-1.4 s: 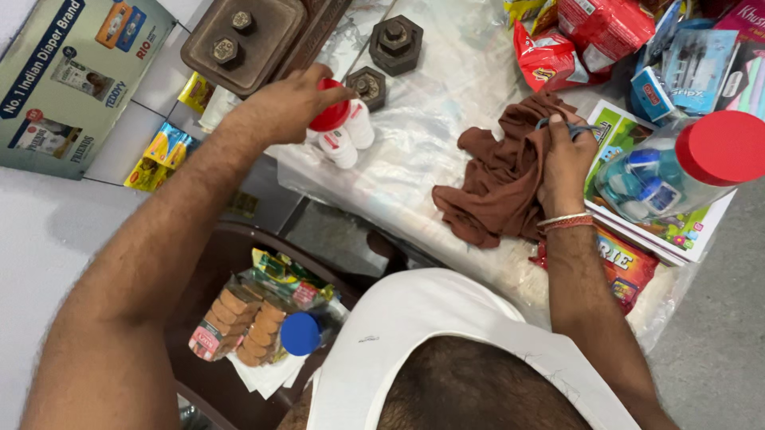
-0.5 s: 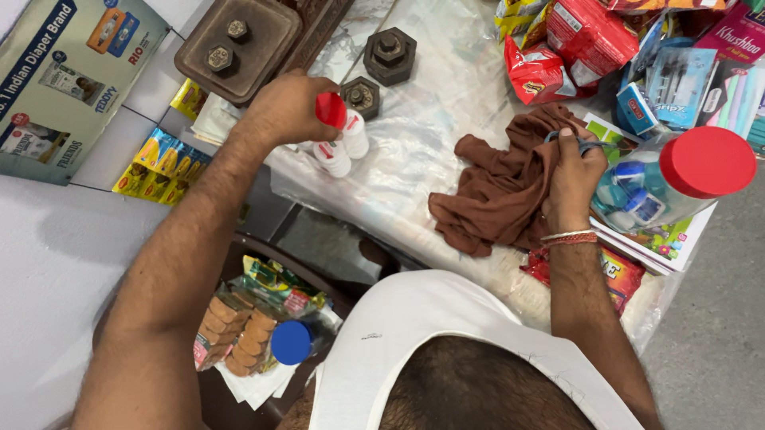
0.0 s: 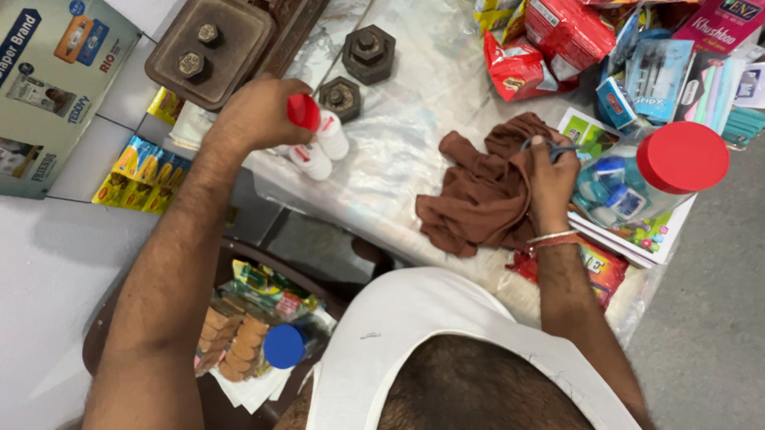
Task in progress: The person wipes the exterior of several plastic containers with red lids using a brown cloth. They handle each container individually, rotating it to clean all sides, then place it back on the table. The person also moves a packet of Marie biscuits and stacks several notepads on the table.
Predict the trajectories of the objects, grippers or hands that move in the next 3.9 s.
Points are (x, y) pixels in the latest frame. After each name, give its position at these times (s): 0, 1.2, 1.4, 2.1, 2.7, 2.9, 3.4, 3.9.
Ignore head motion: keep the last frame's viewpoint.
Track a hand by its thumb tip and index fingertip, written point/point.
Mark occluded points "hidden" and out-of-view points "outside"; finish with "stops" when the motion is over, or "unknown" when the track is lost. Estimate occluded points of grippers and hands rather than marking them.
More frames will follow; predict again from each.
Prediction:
small red-lidded jar of white bottles: (310, 134) (286, 132) stops
large clear red-lidded jar with blue contents: (646, 177) (646, 177) (646, 177) (658, 104) (472, 95) (467, 90) (481, 106) (490, 76)
brown cloth: (484, 189) (469, 199) (472, 211) (468, 209) (507, 155) (490, 152) (482, 178) (472, 184)
left hand: (305, 143)/(306, 94) (535, 132)/(527, 69) (622, 169)/(625, 79) (672, 115)/(651, 42) (496, 93)/(452, 39) (487, 87)/(451, 43) (519, 112)/(481, 47) (507, 65)/(467, 15)
right hand: (538, 138)/(540, 133) (523, 144)/(524, 135) (518, 146)/(526, 133) (516, 150)/(521, 145) (548, 125)/(585, 69) (525, 133)/(580, 69) (549, 70)/(536, 46) (530, 128)/(543, 86)

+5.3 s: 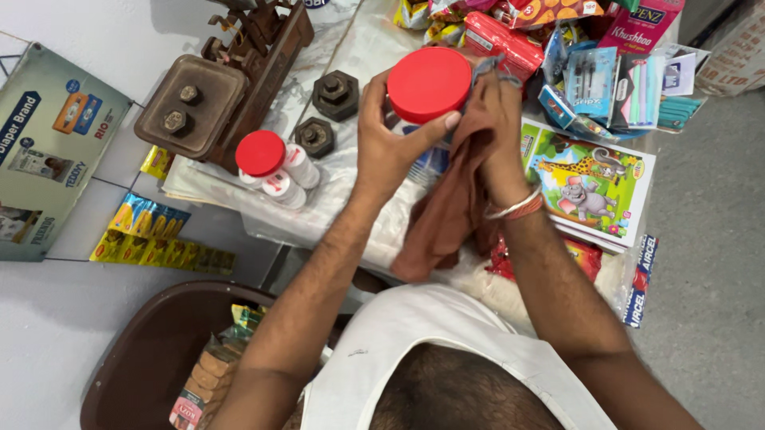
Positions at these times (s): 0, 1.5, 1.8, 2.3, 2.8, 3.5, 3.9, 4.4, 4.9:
large clear red-lidded jar with blue contents: (428, 113) (421, 134) (405, 105) (418, 107) (412, 101) (417, 107) (423, 108) (426, 87) (432, 119)
brown cloth: (448, 197) (459, 191) (434, 183) (450, 202) (431, 177) (434, 184) (450, 214) (449, 184) (471, 180)
left hand: (450, 118)/(411, 73) (424, 122)/(417, 78) (416, 97)/(398, 69) (409, 108)/(387, 64) (427, 100)/(400, 72) (427, 101)/(409, 79) (404, 97)/(395, 66) (440, 108)/(402, 75) (447, 142)/(427, 81)
right hand: (467, 96)/(474, 67) (450, 111)/(457, 71) (449, 113)/(454, 86) (464, 128)/(478, 90) (461, 121)/(469, 84) (448, 118)/(474, 77) (485, 121)/(478, 102) (488, 109)/(493, 79) (484, 83)/(477, 72)

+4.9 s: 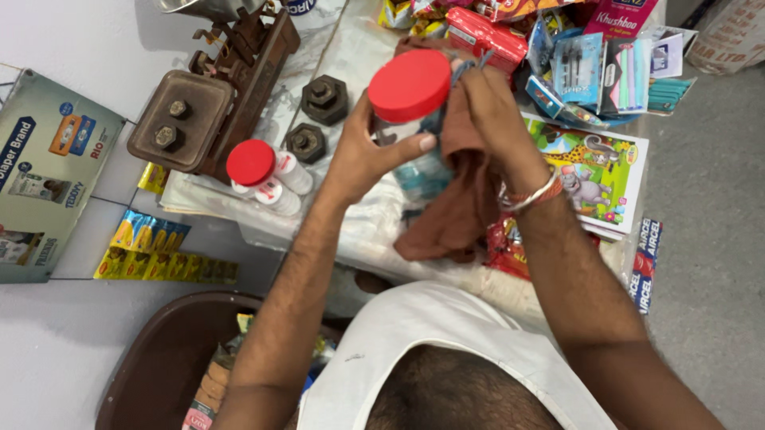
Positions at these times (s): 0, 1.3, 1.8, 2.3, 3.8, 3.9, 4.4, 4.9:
large clear red-lidded jar with blue contents: (414, 122) (405, 81) (388, 84) (359, 90) (378, 115) (376, 112) (379, 125) (385, 114)
brown cloth: (460, 179) (430, 201) (420, 205) (432, 168) (411, 170) (405, 169) (414, 177) (419, 120)
left hand: (428, 144)/(406, 84) (433, 101)/(350, 46) (417, 99)/(331, 54) (395, 109)/(312, 59) (394, 134)/(361, 82) (394, 137)/(354, 82) (399, 134)/(370, 93) (396, 123)/(366, 82)
right hand: (466, 82)/(459, 71) (488, 100)/(470, 107) (456, 111)/(431, 120) (448, 118)/(446, 103) (408, 126)/(410, 86) (419, 150)/(412, 105) (414, 122)/(397, 61) (418, 159)/(412, 106)

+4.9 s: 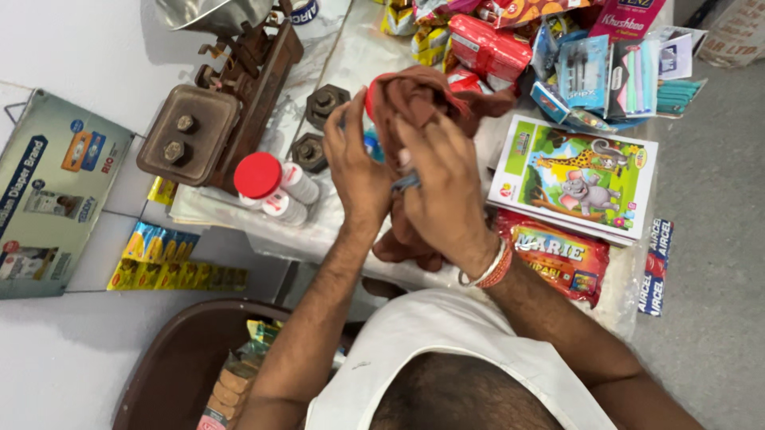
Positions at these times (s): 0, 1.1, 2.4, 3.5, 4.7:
large clear red-lidded jar with blue contents: (379, 125) (406, 140) (415, 86) (412, 108) (387, 95)
brown cloth: (412, 131) (454, 195) (430, 185) (450, 200) (425, 188)
left hand: (391, 132)/(360, 94) (434, 150)/(376, 100) (447, 100)/(391, 44) (414, 117)/(387, 54) (374, 88)/(367, 55)
right hand: (413, 170)/(405, 117) (452, 87)/(440, 68) (473, 68)/(466, 37) (478, 75)/(447, 80) (434, 106)/(451, 54)

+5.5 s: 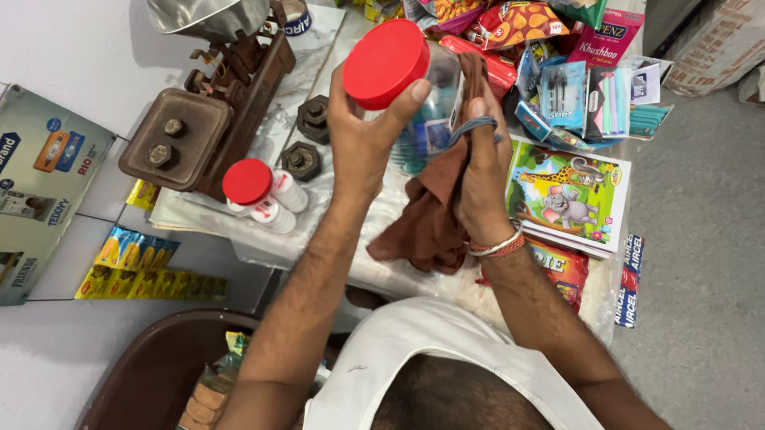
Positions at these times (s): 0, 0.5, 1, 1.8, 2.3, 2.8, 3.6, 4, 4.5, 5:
large clear red-lidded jar with blue contents: (409, 96) (402, 101) (433, 110) (357, 87) (356, 88) (406, 103) (446, 122) (419, 105) (398, 114) (402, 139)
brown cloth: (433, 203) (435, 218) (456, 210) (469, 175) (469, 175) (430, 214) (441, 232) (451, 215) (503, 217) (506, 248)
left hand: (418, 94)/(383, 59) (387, 99)/(357, 73) (405, 99)/(383, 73) (332, 79)/(298, 50) (324, 79)/(302, 60) (407, 104)/(360, 76) (418, 114)/(397, 82) (449, 119)/(382, 68) (387, 95)/(361, 60) (395, 141)/(396, 65)
right hand: (483, 104)/(475, 66) (482, 103)/(450, 95) (482, 108)/(449, 98) (545, 125)/(478, 101) (483, 148)/(498, 99) (484, 125)/(455, 94) (486, 108)/(454, 94) (478, 131)/(454, 128) (540, 150)/(574, 143) (454, 177)/(454, 74)

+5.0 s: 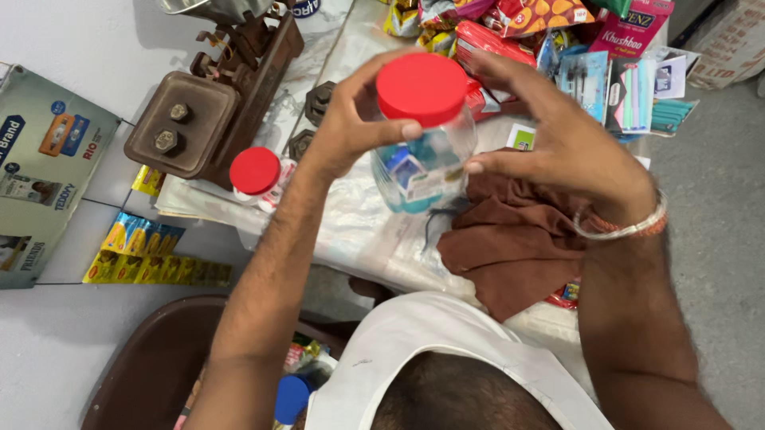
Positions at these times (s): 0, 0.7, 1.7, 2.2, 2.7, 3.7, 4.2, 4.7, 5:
large clear red-lidded jar with blue contents: (422, 134) (360, 15) outside outside (309, 2) (317, 11) (316, 8) outside hidden
left hand: (416, 137)/(419, 53) (352, 54)/(333, 17) (339, 111)/(335, 103) (338, 116)/(333, 110) (340, 119)/(336, 114) (338, 118)/(333, 114) (340, 118)/(334, 115) (319, 76)/(313, 70) (291, 67)/(283, 59)
right hand: (476, 176)/(482, 65) (384, 82)/outside (302, 19)/outside (303, 33)/outside (321, 67)/(353, 17) (324, 66)/(356, 22) (326, 68)/(356, 25) (348, 91)/(369, 61) (341, 138)/(354, 102)

